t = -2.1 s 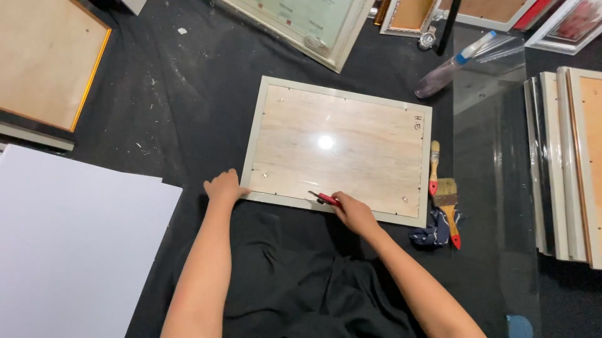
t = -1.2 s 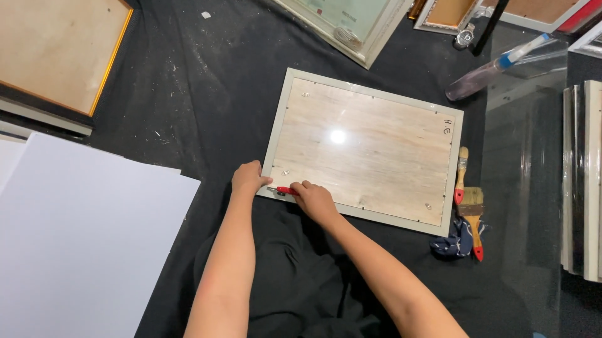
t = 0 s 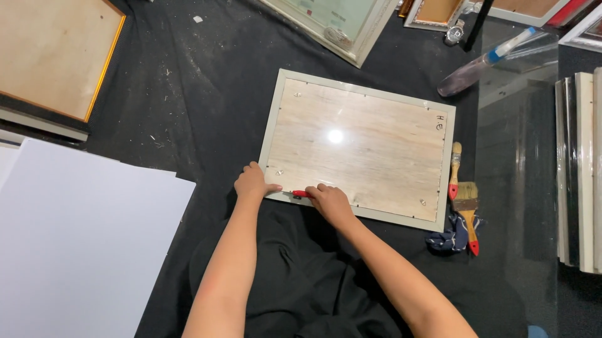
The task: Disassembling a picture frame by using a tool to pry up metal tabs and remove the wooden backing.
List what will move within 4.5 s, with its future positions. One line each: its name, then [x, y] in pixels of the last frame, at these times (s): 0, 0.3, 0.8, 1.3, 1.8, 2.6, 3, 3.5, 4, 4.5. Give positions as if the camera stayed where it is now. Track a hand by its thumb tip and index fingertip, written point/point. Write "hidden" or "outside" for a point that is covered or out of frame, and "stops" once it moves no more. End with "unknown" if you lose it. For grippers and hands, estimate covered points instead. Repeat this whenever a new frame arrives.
red utility knife: [301, 193] [306, 195] [310, 196] [331, 200] [358, 208] [346, 206] [358, 210] [370, 214] [373, 214] [378, 214]
left hand: [282, 187]/[256, 173] [280, 185]/[255, 174] [282, 186]/[257, 174] [284, 189]/[257, 171] [318, 207]/[314, 174] [318, 238]/[319, 197] [317, 230]/[320, 198] [337, 238]/[342, 201] [342, 247]/[344, 206] [345, 226]/[345, 206]
right hand: [313, 199]/[308, 190] [318, 201]/[311, 192] [322, 202]/[315, 192] [345, 206]/[336, 196] [371, 215]/[363, 204] [359, 213]/[352, 203] [369, 215]/[362, 207] [381, 221]/[375, 211] [384, 222]/[378, 212] [388, 220]/[382, 212]

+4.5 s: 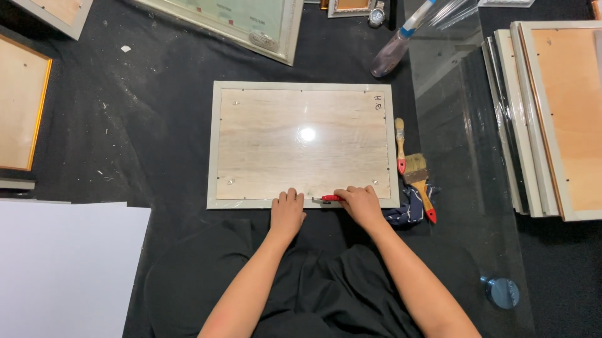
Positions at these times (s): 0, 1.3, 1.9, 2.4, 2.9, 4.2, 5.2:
red utility knife: [332, 198] [347, 200] [372, 199] [385, 200] [389, 199] [386, 199] [383, 200]
left hand: [303, 215]/[299, 196] [306, 195]/[296, 170] stops
right hand: [342, 201]/[336, 195] [358, 201]/[353, 196] [384, 202]/[378, 196] [398, 204]/[390, 196] [400, 202]/[393, 195] [398, 203]/[391, 196] [394, 203]/[387, 196]

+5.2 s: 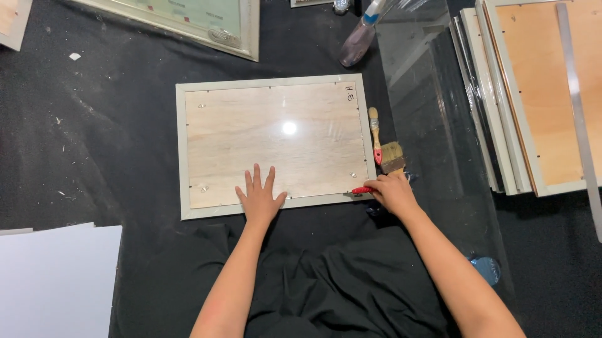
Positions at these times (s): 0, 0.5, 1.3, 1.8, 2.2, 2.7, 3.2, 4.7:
red utility knife: [363, 191] [368, 189] [370, 190] [375, 189] [373, 189] [385, 188] [395, 175] [385, 145]
left hand: [285, 193]/[272, 169] [284, 193]/[272, 169] [285, 193]/[272, 169] [286, 193]/[273, 169] [285, 193]/[272, 169] [285, 193]/[273, 168] [288, 195]/[292, 169] [358, 174]/[357, 146]
right hand: [374, 192]/[367, 186] [379, 193]/[372, 186] [382, 192]/[375, 185] [385, 192]/[378, 185] [384, 191]/[376, 184] [397, 192]/[390, 183] [399, 184]/[398, 174] [382, 150]/[383, 149]

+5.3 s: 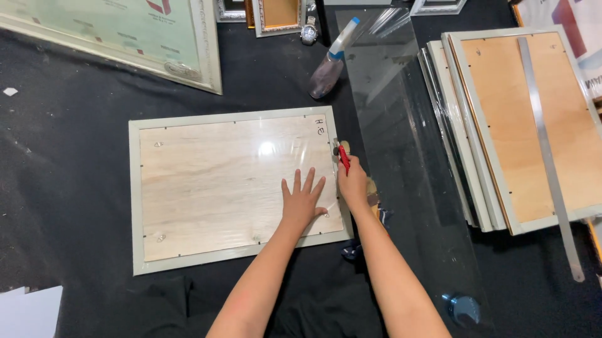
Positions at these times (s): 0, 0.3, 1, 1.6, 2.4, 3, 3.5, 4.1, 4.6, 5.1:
red utility knife: [343, 157] [335, 141] [363, 192] [350, 211] [349, 218] [363, 195] [295, 177] [171, 123] [162, 122] [159, 122]
left hand: [327, 212]/[323, 179] [326, 211]/[321, 179] [326, 213]/[333, 183] [330, 219]/[336, 200] [329, 218]/[334, 199] [249, 208]/[238, 189] [175, 211]/[153, 202] [166, 214]/[143, 200] stops
right hand: [342, 163]/[346, 158] [333, 148]/[339, 142] [358, 203]/[364, 199] [351, 222]/[355, 217] [352, 229]/[356, 223] [358, 206]/[365, 200] [294, 183]/[297, 177] [176, 126]/[179, 121] [165, 123]/[170, 120] [163, 122]/[167, 116]

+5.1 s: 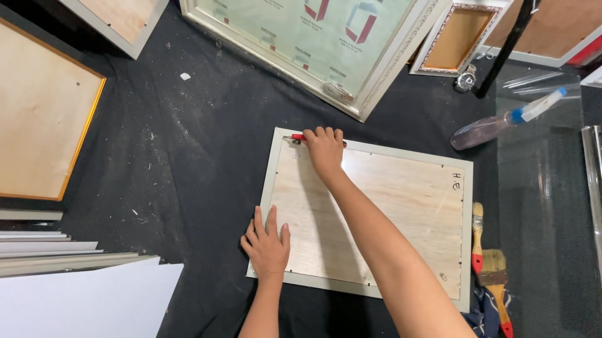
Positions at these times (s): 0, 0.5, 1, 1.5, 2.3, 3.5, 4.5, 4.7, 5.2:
red utility knife: [300, 138] [298, 137] [303, 135] [302, 137] [310, 138] [312, 138] [323, 140] stops
right hand: [304, 139]/[308, 134] [303, 139]/[307, 136] [308, 138]/[311, 133] [310, 138]/[309, 132] [317, 139]/[318, 134] [320, 138]/[319, 134] [329, 142]/[329, 135] stops

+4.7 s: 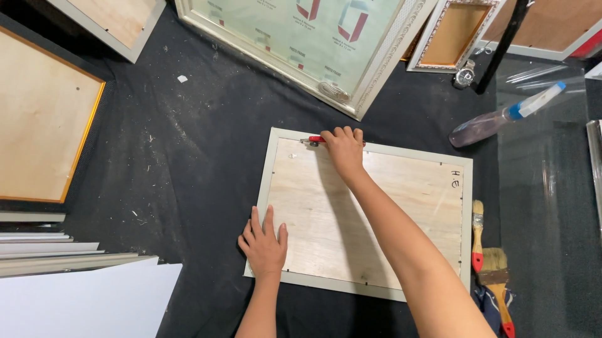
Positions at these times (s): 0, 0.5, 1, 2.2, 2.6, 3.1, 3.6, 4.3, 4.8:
red utility knife: [318, 140] [321, 141] [322, 142] [324, 141] [323, 141] [329, 142] [325, 141] [335, 141] [347, 143]
right hand: [326, 141]/[324, 134] [328, 143]/[326, 138] [324, 146]/[326, 139] [331, 146]/[328, 140] [329, 146]/[326, 139] [335, 147]/[332, 140] [333, 144]/[329, 138] [344, 143]/[340, 138] [355, 145]/[353, 140]

